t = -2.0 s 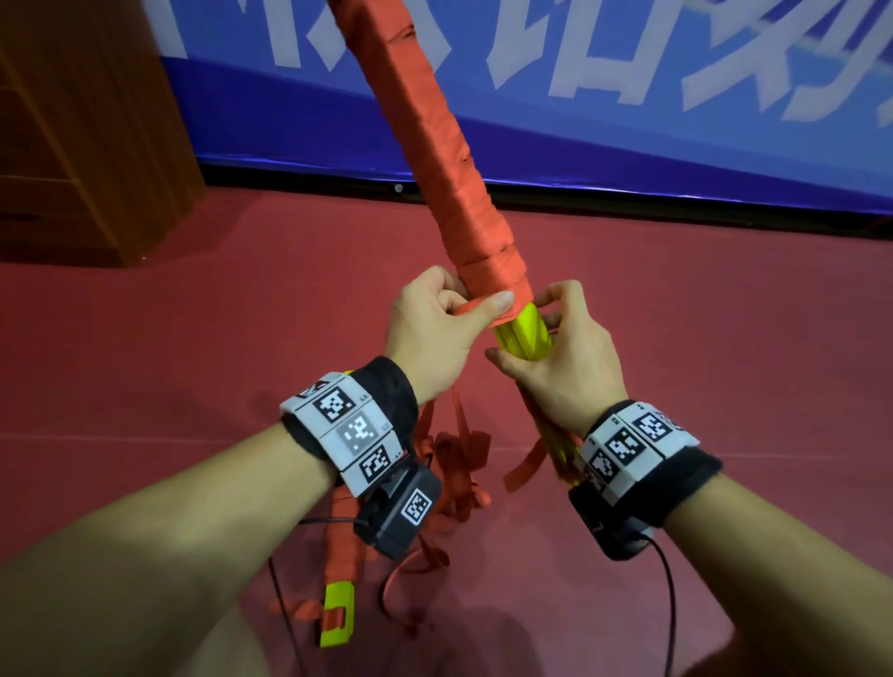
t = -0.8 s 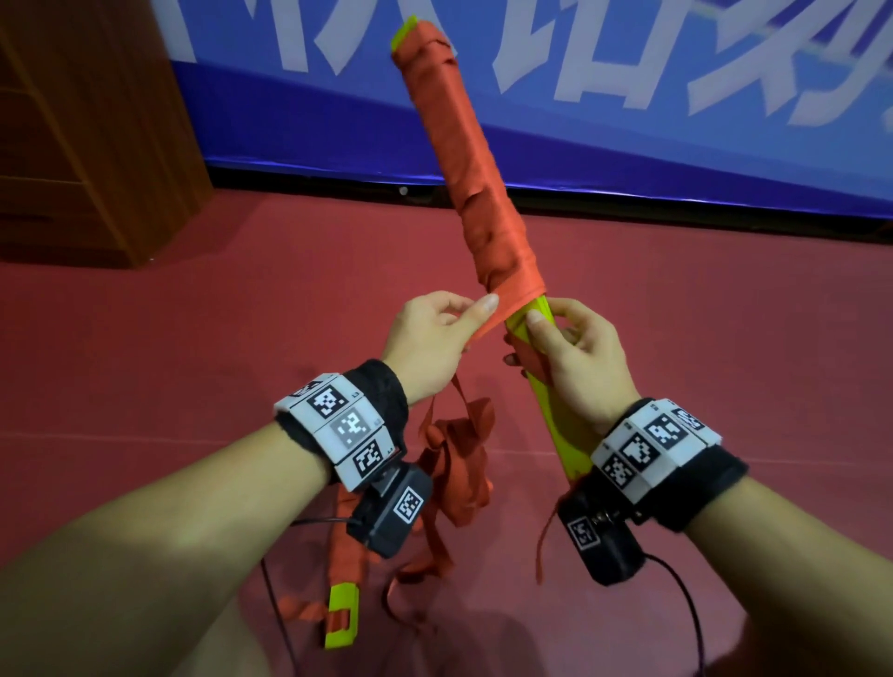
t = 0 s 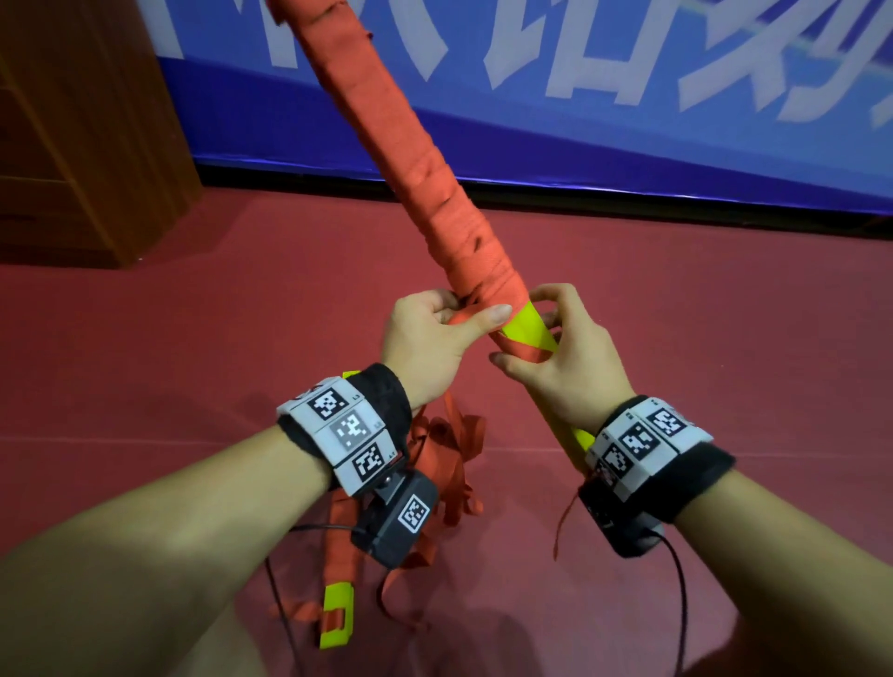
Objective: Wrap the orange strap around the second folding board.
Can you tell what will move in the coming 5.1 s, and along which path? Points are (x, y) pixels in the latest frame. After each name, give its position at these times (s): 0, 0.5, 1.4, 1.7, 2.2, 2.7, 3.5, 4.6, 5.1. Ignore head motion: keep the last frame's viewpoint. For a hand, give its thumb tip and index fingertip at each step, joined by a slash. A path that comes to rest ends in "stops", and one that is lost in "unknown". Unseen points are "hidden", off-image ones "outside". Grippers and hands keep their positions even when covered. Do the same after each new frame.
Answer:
yellow folding board bundle wrapped in orange: (458, 235) (449, 257) (472, 246) (463, 245) (447, 247) (484, 238) (511, 222) (468, 242) (446, 229)
long orange strap: (444, 458) (444, 444) (448, 442) (447, 437) (450, 439) (456, 430) (487, 467) (477, 507) (477, 507)
left hand: (511, 305)/(487, 312) (486, 293)/(464, 321) (492, 308)/(479, 309) (486, 305)/(483, 315) (503, 302)/(475, 319) (504, 324)/(494, 308) (500, 405)/(480, 399) (489, 288)/(488, 318) (498, 290)/(489, 307)
right hand: (493, 359)/(529, 300) (496, 338)/(515, 295) (514, 324)/(512, 310) (511, 325)/(507, 314) (500, 347)/(542, 301) (510, 320)/(538, 302) (528, 302)/(537, 296) (498, 319)/(504, 323) (486, 354)/(522, 306)

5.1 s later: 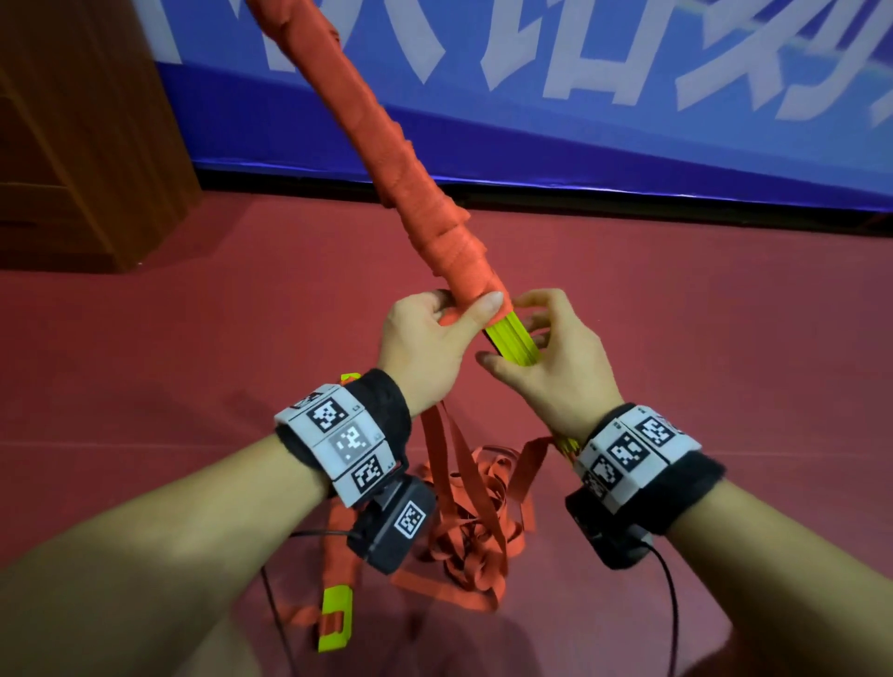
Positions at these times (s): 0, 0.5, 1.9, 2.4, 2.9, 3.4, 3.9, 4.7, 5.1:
yellow folding board bundle wrapped in orange: (438, 232) (449, 226) (495, 227) (478, 237) (407, 302) (409, 348) (426, 359) (434, 384) (437, 386)
long orange strap: (472, 510) (468, 510) (471, 510) (474, 503) (475, 514) (477, 503) (468, 483) (475, 489) (480, 490)
left hand: (491, 292)/(483, 309) (486, 284)/(481, 305) (502, 298)/(479, 294) (485, 298)/(474, 294) (485, 371)/(479, 325) (485, 340)/(465, 322) (478, 310)/(447, 340) (475, 322)/(443, 363) (478, 310)/(460, 354)
right hand: (480, 356)/(515, 307) (510, 317)/(521, 311) (490, 339)/(511, 288) (501, 327)/(501, 288) (496, 376)/(481, 335) (520, 312)/(520, 323) (502, 317)/(519, 335) (487, 335)/(503, 379) (502, 319)/(511, 366)

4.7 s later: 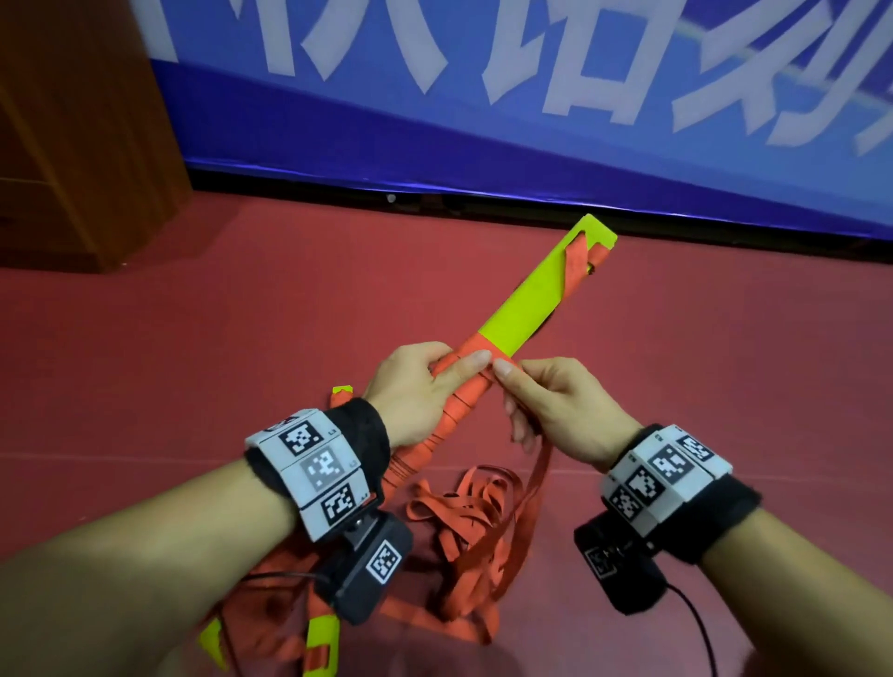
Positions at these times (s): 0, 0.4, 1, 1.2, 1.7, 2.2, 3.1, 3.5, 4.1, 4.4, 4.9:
yellow folding board bundle wrapped in orange: (438, 412) (443, 414) (441, 424) (445, 424) (442, 401) (431, 382) (445, 407) (453, 401) (452, 395) (444, 390) (451, 397)
left hand: (484, 347)/(448, 388) (488, 335)/(466, 379) (492, 349)/(505, 391) (497, 344)/(511, 396) (497, 392)/(490, 335) (478, 361)/(475, 298) (482, 363)/(489, 326) (511, 402)/(500, 316) (496, 389)/(496, 321) (497, 382)/(493, 316) (496, 376)/(500, 318)
right hand: (497, 361)/(513, 409) (513, 346)/(522, 395) (508, 353)/(509, 370) (506, 342)/(515, 377) (524, 316)/(519, 341) (530, 336)/(526, 377) (535, 330)/(519, 350) (523, 326)/(518, 365) (530, 345)/(523, 382) (532, 335)/(534, 363) (534, 328)/(527, 341)

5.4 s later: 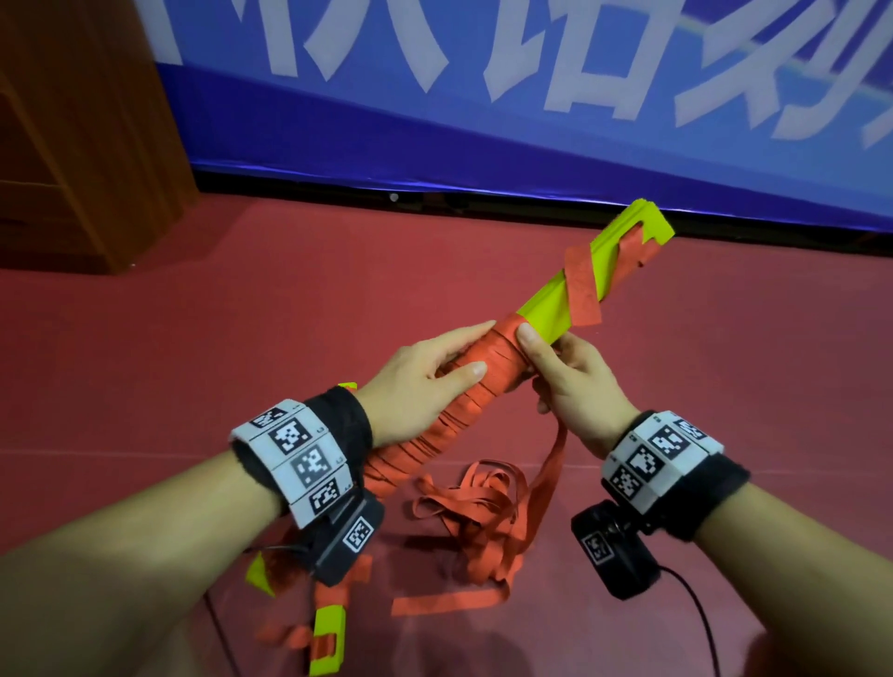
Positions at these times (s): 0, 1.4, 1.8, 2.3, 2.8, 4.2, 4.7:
yellow folding board bundle wrapped in orange: (453, 402) (439, 377) (450, 390) (447, 390) (447, 388) (445, 395) (430, 377)
left hand: (483, 365)/(495, 321) (484, 355)/(487, 311) (483, 358)/(492, 324) (505, 404)/(495, 309) (485, 378)/(496, 310) (464, 376)/(497, 330) (482, 382)/(482, 327)
right hand: (514, 319)/(516, 351) (528, 319)/(536, 353) (529, 313)/(514, 333) (527, 305)/(533, 336) (532, 312)/(538, 340) (523, 332)/(523, 336) (520, 317)/(514, 327)

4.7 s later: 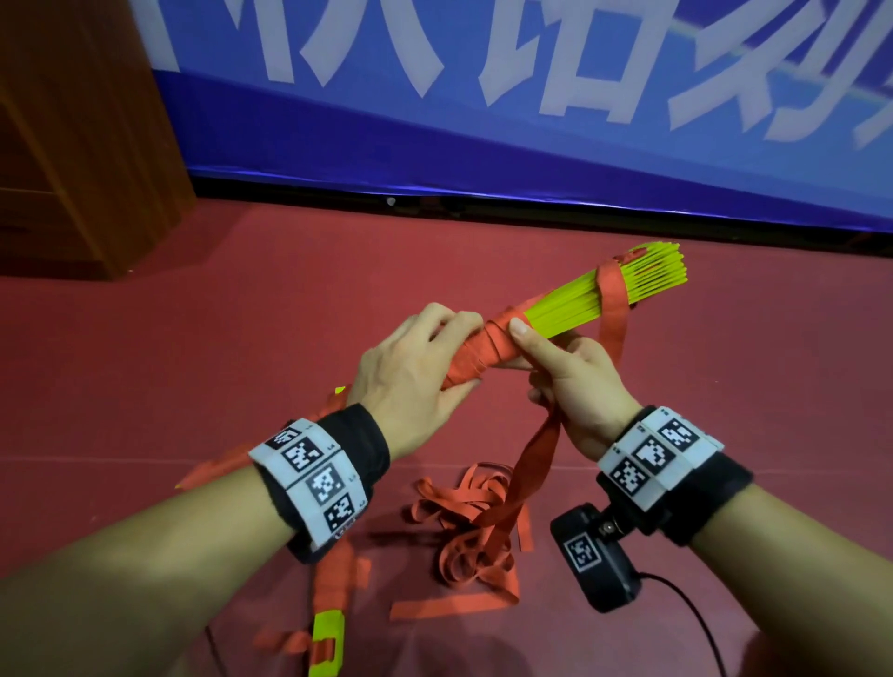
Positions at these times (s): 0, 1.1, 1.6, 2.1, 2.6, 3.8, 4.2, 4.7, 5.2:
yellow folding board bundle wrapped in orange: (426, 380) (429, 386) (437, 399) (441, 400) (431, 393) (430, 394) (433, 406) (436, 400) (424, 390)
left hand: (478, 385)/(477, 330) (466, 352)/(471, 328) (464, 351)/(486, 343) (505, 403)/(467, 320) (474, 388)/(475, 347) (466, 367)/(474, 333) (468, 365)/(487, 337) (497, 417)/(469, 337) (473, 382)/(463, 336)
right hand: (515, 320)/(509, 329) (525, 337)/(528, 335) (526, 335)/(521, 343) (531, 324)/(536, 354) (528, 328)/(539, 346) (529, 329)/(542, 365) (535, 315)/(527, 350) (528, 317)/(535, 360) (504, 354)/(527, 375)

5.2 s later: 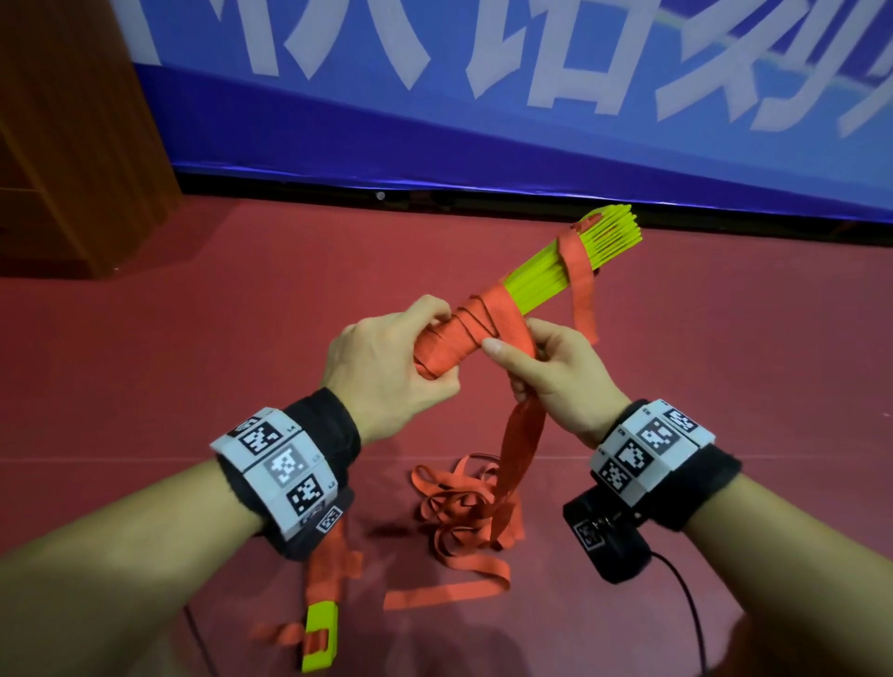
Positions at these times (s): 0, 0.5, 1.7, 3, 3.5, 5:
yellow folding board bundle wrapped in orange: (407, 380) (402, 375) (423, 400) (414, 390) (423, 395) (412, 375)
left hand: (456, 371)/(446, 326) (451, 360)/(451, 322) (478, 367)/(469, 321) (458, 387)/(464, 331) (452, 385)/(470, 340) (469, 369)/(458, 311)
right hand: (487, 343)/(510, 364) (511, 316)/(492, 345) (518, 297)/(518, 345) (517, 322)/(519, 340) (518, 320)/(514, 324) (525, 302)/(521, 331)

